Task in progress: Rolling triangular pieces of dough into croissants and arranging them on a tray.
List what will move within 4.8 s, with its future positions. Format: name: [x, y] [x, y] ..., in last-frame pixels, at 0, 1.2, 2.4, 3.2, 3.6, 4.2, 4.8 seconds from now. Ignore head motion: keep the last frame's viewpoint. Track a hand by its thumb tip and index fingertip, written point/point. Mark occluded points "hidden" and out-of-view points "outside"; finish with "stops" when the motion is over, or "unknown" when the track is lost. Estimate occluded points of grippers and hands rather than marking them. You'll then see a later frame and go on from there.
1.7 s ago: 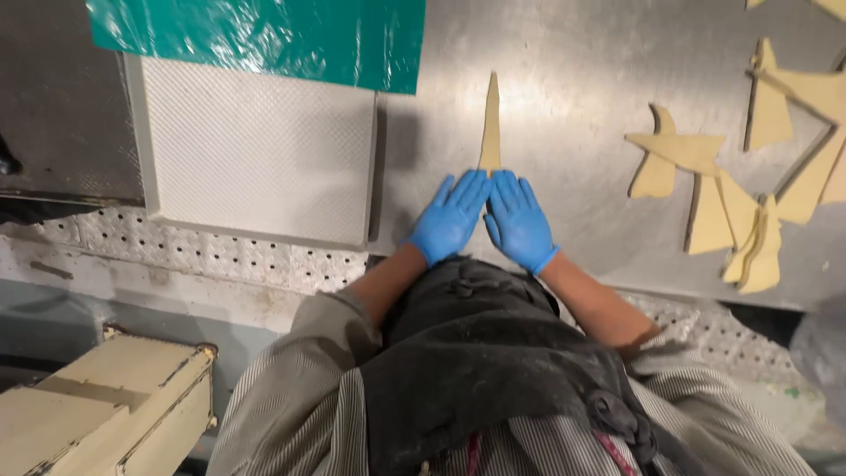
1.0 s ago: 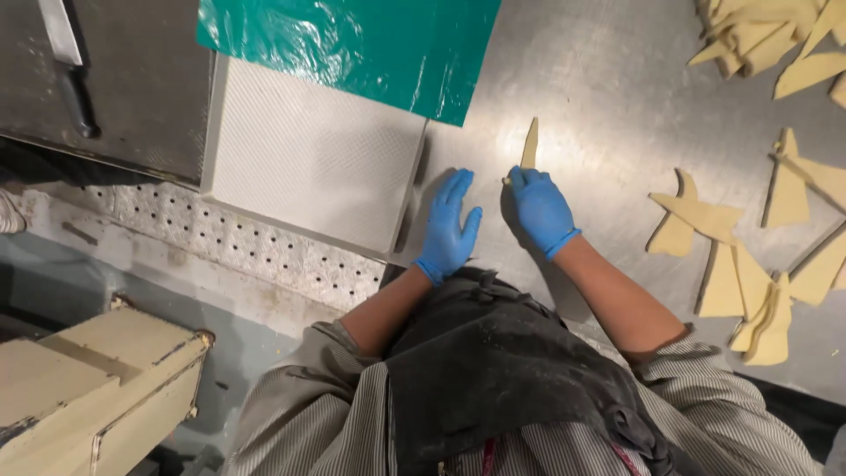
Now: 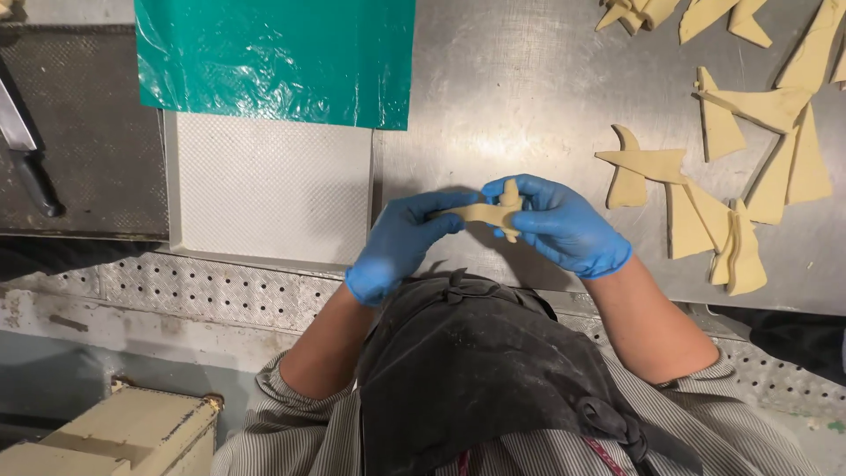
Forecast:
dough triangle rolled into a croissant: [502, 212] [481, 194] outside outside stops
left hand: [455, 220]/[466, 200] [441, 189]/[449, 175] outside outside outside outside outside
right hand: [518, 213]/[498, 190] [489, 194]/[470, 168] outside [544, 171]/[565, 145] [544, 175]/[562, 151] stops

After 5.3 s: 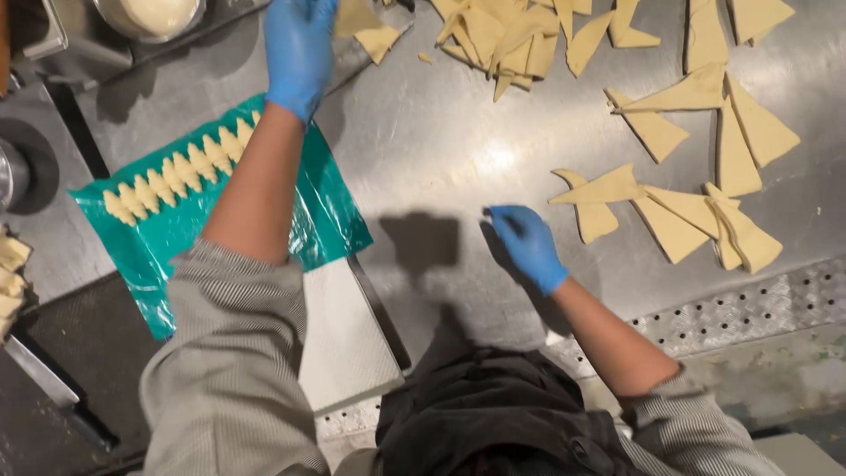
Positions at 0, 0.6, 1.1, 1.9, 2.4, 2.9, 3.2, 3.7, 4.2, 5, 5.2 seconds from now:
dough triangle rolled into a croissant: [354, 17] [454, 265] [434, 249] [431, 260] [424, 255] [422, 255] [415, 265] [432, 325] [444, 341] [427, 336] [427, 340]
left hand: outside/[327, 2] [467, 305]/[469, 294] [480, 331]/[472, 284] [444, 309]/[439, 302] [437, 316]/[431, 284] [414, 318]/[397, 288] [400, 320]/[375, 296] [385, 348]/[401, 328] [393, 364]/[405, 346] [385, 360]/[388, 339] [376, 361]/[384, 342]
right hand: [492, 225]/[488, 214] [443, 246]/[431, 247] [406, 207]/[406, 210] [455, 308]/[446, 300] [445, 318]/[437, 284] [433, 312]/[416, 283] [415, 277]/[409, 263] [439, 318]/[416, 297] [455, 348]/[429, 315] [440, 348]/[417, 317] [433, 346]/[409, 318]

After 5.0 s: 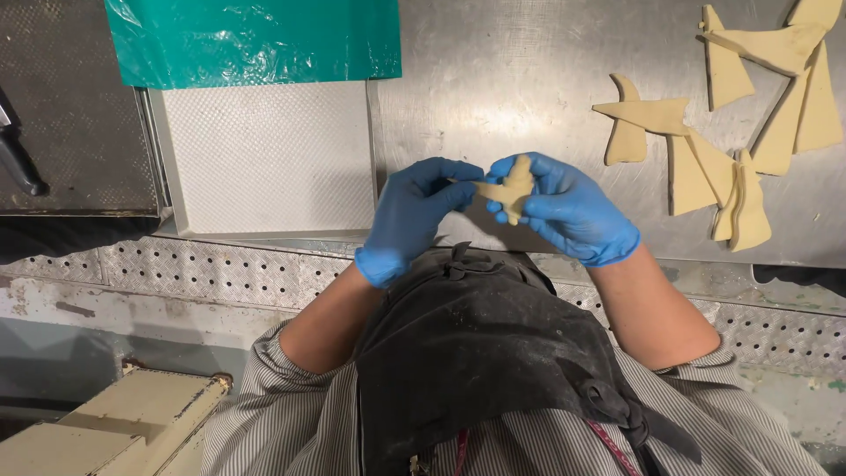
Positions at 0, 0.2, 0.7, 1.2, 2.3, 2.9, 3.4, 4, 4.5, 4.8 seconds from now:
dough triangle rolled into a croissant: [513, 190] [509, 195] [455, 188] [315, 78] outside stops
dough triangle rolled into a croissant: [652, 115] [652, 115] [652, 115] [652, 115] [652, 115] [730, 122] [643, 164] [544, 182] [522, 171] [526, 146]
left hand: [467, 193]/[475, 176] [457, 191]/[469, 177] [424, 184]/[435, 172] [314, 94]/[306, 72] outside [383, 135]/[355, 101] [506, 183]/[501, 158] [501, 220]/[501, 218] [522, 249]/[529, 203] [521, 253]/[530, 205]
right hand: [526, 203]/[505, 171] [518, 201]/[494, 170] [470, 189]/[448, 163] [388, 117]/[389, 91] [487, 132]/[505, 107] [653, 134]/[662, 111] [612, 171]/[617, 163] [537, 174]/[518, 169] [511, 150]/[502, 152] [513, 89]/[509, 100]

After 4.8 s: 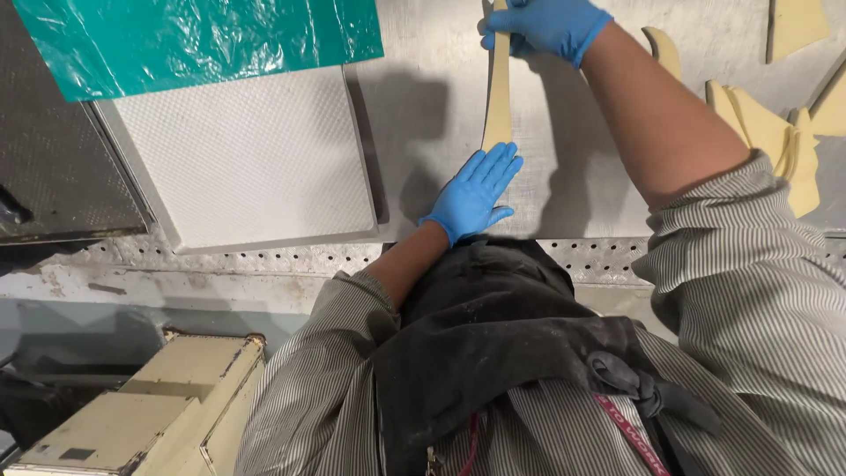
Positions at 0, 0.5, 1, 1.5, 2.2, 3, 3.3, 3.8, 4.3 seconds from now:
dough triangle rolled into a croissant: [498, 95] [493, 129] [485, 121] [477, 113] [464, 109] [510, 181] [554, 200] [572, 209] [519, 204]
left hand: [511, 214]/[517, 159] [486, 192]/[486, 174] [475, 196]/[481, 160] [473, 178]/[477, 141] [423, 177]/[398, 141] [455, 174]/[463, 155] [474, 191]/[482, 171] [484, 187]/[493, 165] [464, 181]/[472, 162]
right hand: [486, 20]/[484, 34] [498, 188]/[500, 163] [488, 205]/[490, 166] [484, 177]/[485, 138] [463, 147]/[456, 120] [530, 167]/[506, 134] [556, 193]/[528, 157] [561, 196]/[535, 156] [534, 188]/[507, 149]

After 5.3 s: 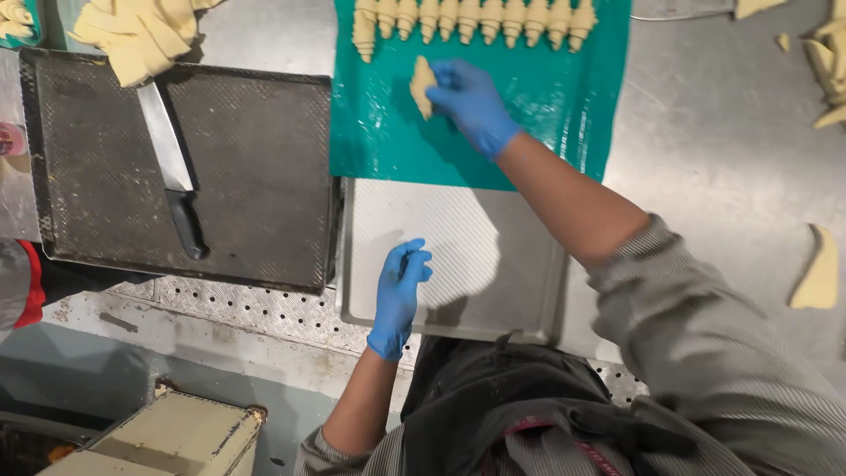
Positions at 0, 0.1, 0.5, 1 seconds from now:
dough triangle rolled into a croissant: [423, 87] [401, 58] [400, 43] [410, 46]
left hand: [421, 257]/[423, 243] [402, 258]/[404, 244] [371, 79]/[348, 40] [387, 66]/[369, 22]
right hand: [431, 92]/[427, 70] [402, 66]/[402, 48] [397, 51]/[409, 28] [408, 50]/[419, 33]

